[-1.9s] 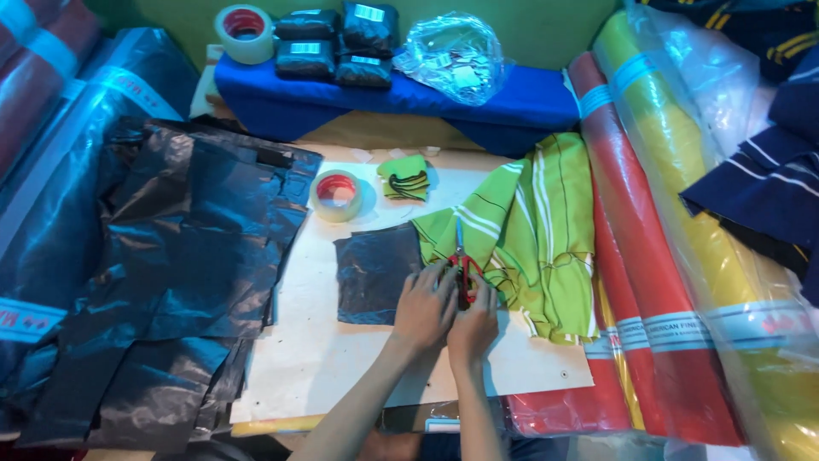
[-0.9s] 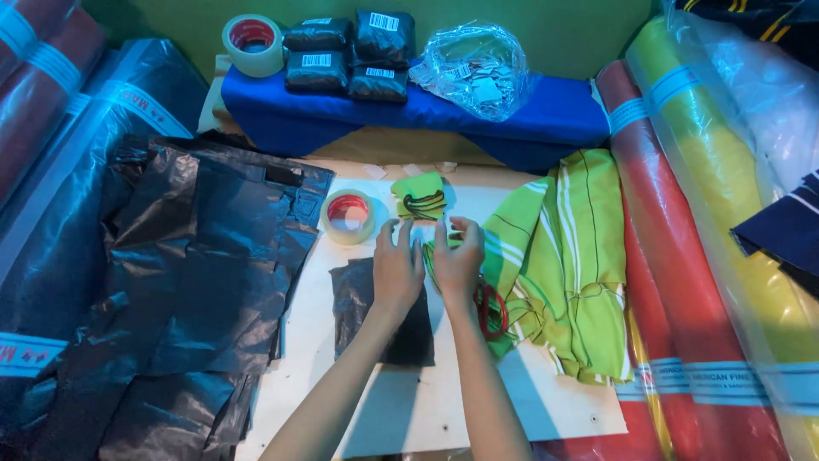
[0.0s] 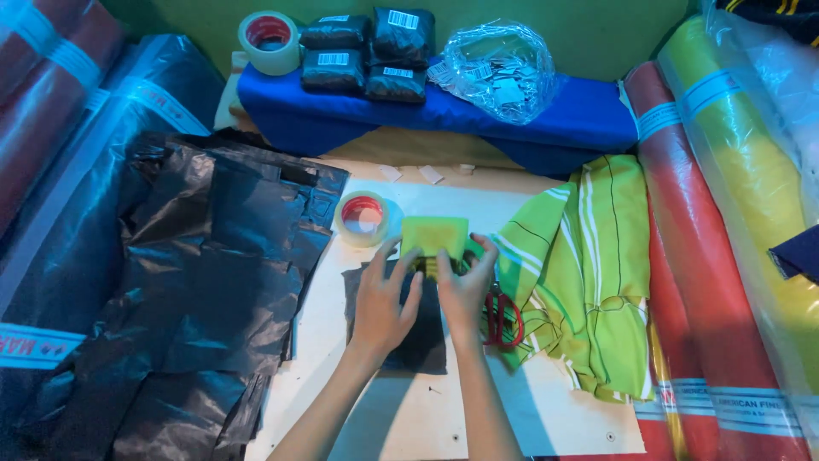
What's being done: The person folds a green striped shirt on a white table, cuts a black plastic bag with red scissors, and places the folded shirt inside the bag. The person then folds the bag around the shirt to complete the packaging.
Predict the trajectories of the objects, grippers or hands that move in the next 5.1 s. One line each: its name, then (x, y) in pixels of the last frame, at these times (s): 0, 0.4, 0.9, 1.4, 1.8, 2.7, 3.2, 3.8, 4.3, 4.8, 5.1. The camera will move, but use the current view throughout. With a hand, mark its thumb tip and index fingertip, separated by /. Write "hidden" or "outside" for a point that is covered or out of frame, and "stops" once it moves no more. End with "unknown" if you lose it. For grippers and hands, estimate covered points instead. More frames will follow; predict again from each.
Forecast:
small folded green fabric: (434, 243) (403, 317) (391, 320) (400, 319) (382, 310) (384, 314) (397, 327) (409, 334) (416, 326) (413, 325) (408, 324)
small black plastic sheet: (407, 327) (407, 327) (407, 327) (394, 328) (389, 321) (398, 334) (396, 336) (393, 336) (398, 331) (392, 333) (390, 336)
left hand: (418, 273)/(418, 250) (393, 349)/(381, 313) (384, 352)/(373, 317) (394, 355)/(386, 333) (412, 344)/(397, 319) (409, 343)/(399, 314) (399, 341)/(391, 310) (397, 343)/(395, 323) (399, 340)/(396, 322) (401, 358)/(391, 338) (403, 369)/(392, 331)
right hand: (439, 251)/(472, 233) (412, 323)/(435, 287) (388, 331)/(380, 315) (396, 324)/(397, 320) (394, 275)/(392, 264) (395, 306)/(396, 308) (399, 328)/(394, 319) (398, 345)/(405, 335) (404, 368)/(407, 365) (404, 366)/(399, 353) (403, 360)/(404, 355)

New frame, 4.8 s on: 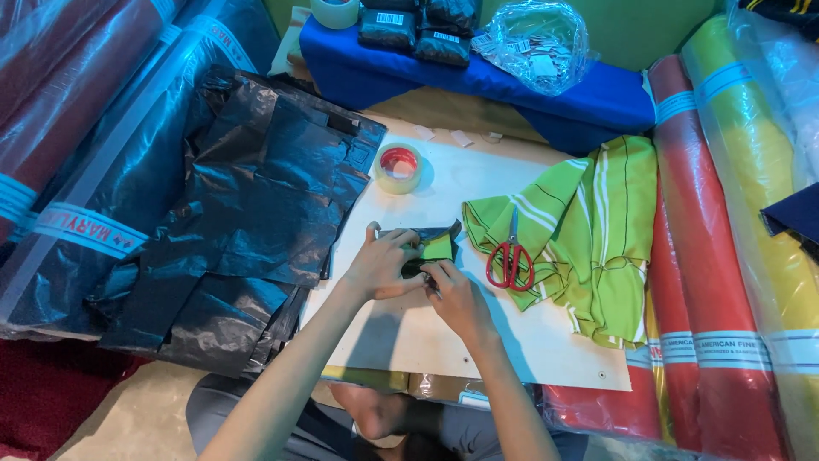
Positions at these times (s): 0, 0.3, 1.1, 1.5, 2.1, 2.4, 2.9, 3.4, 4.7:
small folded green fabric: (436, 250) (432, 248) (432, 253) (430, 253) (422, 253) stops
left hand: (424, 273)/(415, 263) (425, 283)/(416, 257) (418, 272)/(418, 246) (415, 260)/(413, 257) (412, 257)/(411, 249) (408, 260)/(406, 245) (410, 258)/(405, 249) (413, 270)/(407, 261) (407, 261)/(403, 252)
right hand: (424, 285)/(422, 273) (425, 278)/(426, 274) (433, 263)/(431, 263) (428, 257)/(428, 259) (432, 256)/(428, 255) stops

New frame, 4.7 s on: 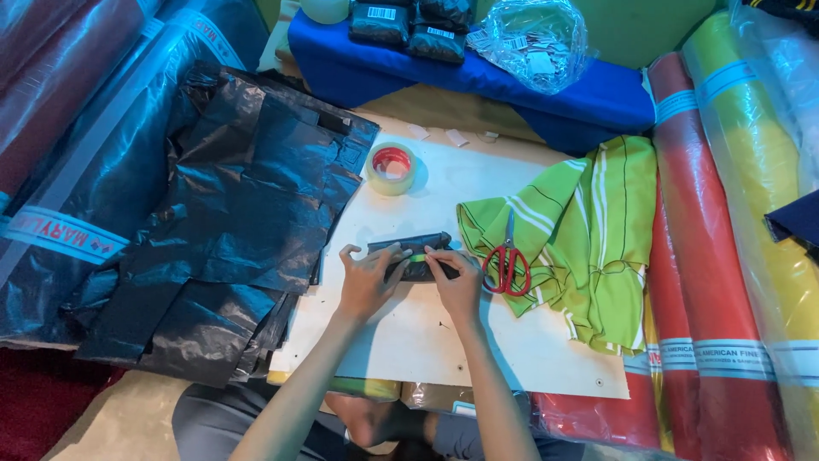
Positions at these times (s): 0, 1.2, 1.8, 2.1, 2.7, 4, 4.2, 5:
left hand: (402, 266)/(398, 257) (401, 271)/(410, 262) (401, 274)/(409, 264) (400, 270)/(404, 264) (408, 267)/(403, 272) (405, 266)/(402, 262) (416, 262)/(404, 265) (410, 261)/(406, 258)
right hand: (428, 258)/(427, 256) (453, 257)/(450, 232) (444, 258)/(434, 245) (435, 260)/(431, 256) (418, 276)/(420, 281) (417, 268)/(418, 273) (415, 264)/(420, 266) (422, 261)/(426, 257)

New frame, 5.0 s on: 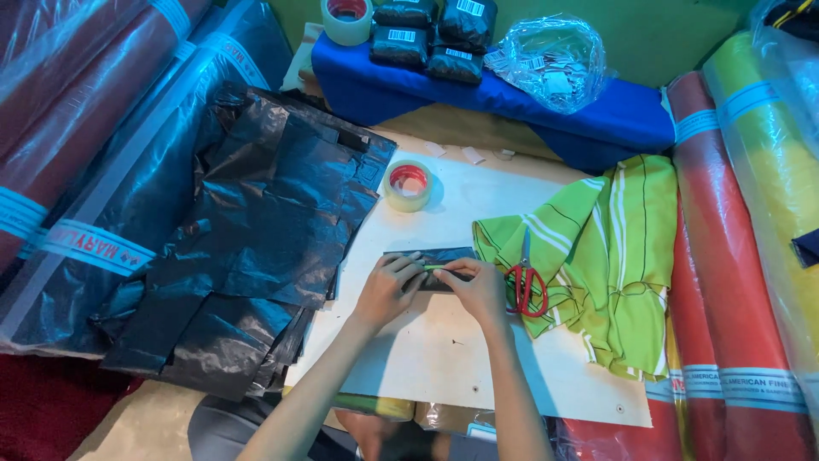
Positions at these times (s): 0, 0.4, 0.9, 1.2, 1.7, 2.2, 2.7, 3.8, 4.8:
left hand: (426, 275)/(422, 273) (420, 277)/(421, 257) (421, 274)/(422, 260) (421, 272)/(420, 263) (416, 273)/(418, 255) (415, 271)/(414, 260) (416, 268)/(417, 251) (412, 267)/(397, 248) (411, 265)/(404, 245)

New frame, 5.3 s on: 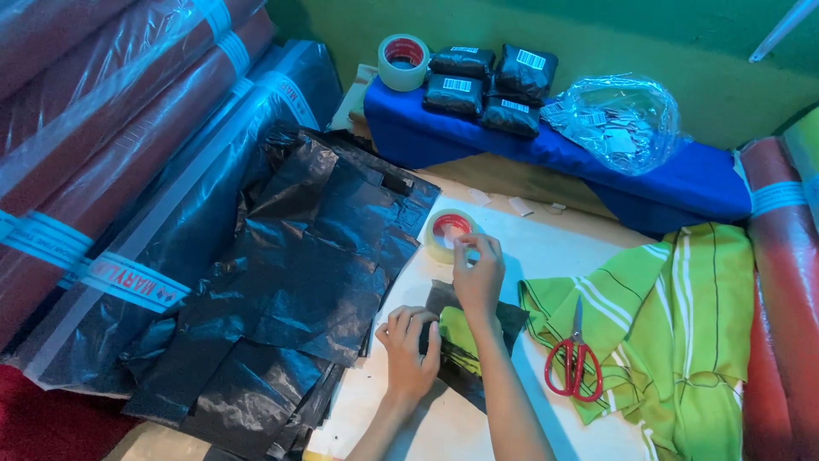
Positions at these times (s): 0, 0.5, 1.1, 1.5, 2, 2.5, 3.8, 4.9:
red-handled scissors: (575, 355) (575, 355) (562, 349) (551, 338) (509, 373) (490, 378) (482, 378) (481, 380)
small piece of clear tape: hidden (465, 320) (540, 351) (555, 358) (471, 339) (428, 350) (434, 363) (436, 362)
left hand: (437, 327)/(437, 319) (455, 349)/(443, 321) (537, 350)/(521, 342) (557, 364)/(559, 350) (477, 347)/(478, 326) (427, 354)/(431, 330) (436, 373)/(443, 347) (440, 374)/(446, 345)
right hand: (457, 247)/(460, 242) (487, 330)/(480, 323) (559, 371)/(559, 362) (550, 362)/(564, 359) (522, 383)/(517, 377) (490, 393)/(486, 391) (480, 390)/(478, 389) (475, 390)/(476, 391)

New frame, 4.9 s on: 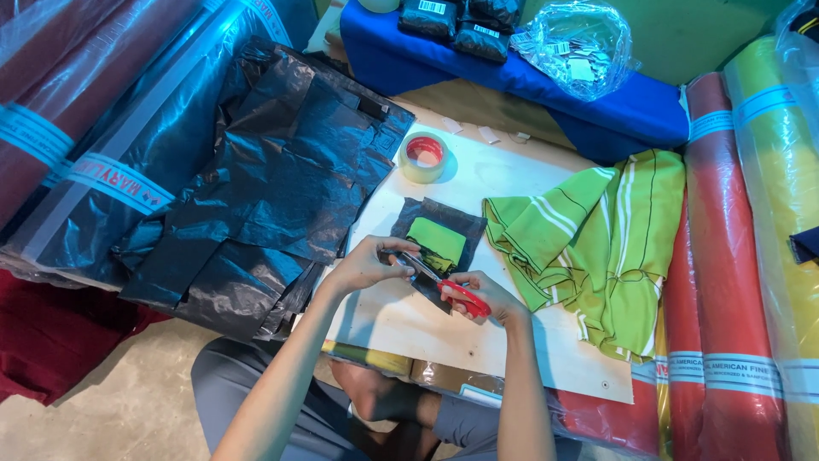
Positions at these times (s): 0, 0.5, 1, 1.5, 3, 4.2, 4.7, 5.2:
red-handled scissors: (449, 288) (449, 286) (452, 287) (453, 286) (482, 265) (500, 263) (500, 263) (483, 263)
small piece of clear tape: (408, 262) (401, 259) (407, 259) (415, 262) (423, 263) (443, 251) (446, 251) (451, 262)
left hand: (411, 271)/(417, 248) (399, 259)/(399, 247) (409, 262)/(413, 245) (415, 270)/(421, 252) (426, 260)/(425, 218) (440, 248)/(418, 208) (435, 250)/(406, 206) (441, 254)/(422, 217)
right hand: (443, 288)/(444, 292) (446, 286)/(446, 291) (447, 286)/(447, 293) (448, 286)/(449, 292) (477, 270)/(484, 270) (454, 247)/(448, 251) (456, 250)/(451, 254) (480, 268)/(497, 264)

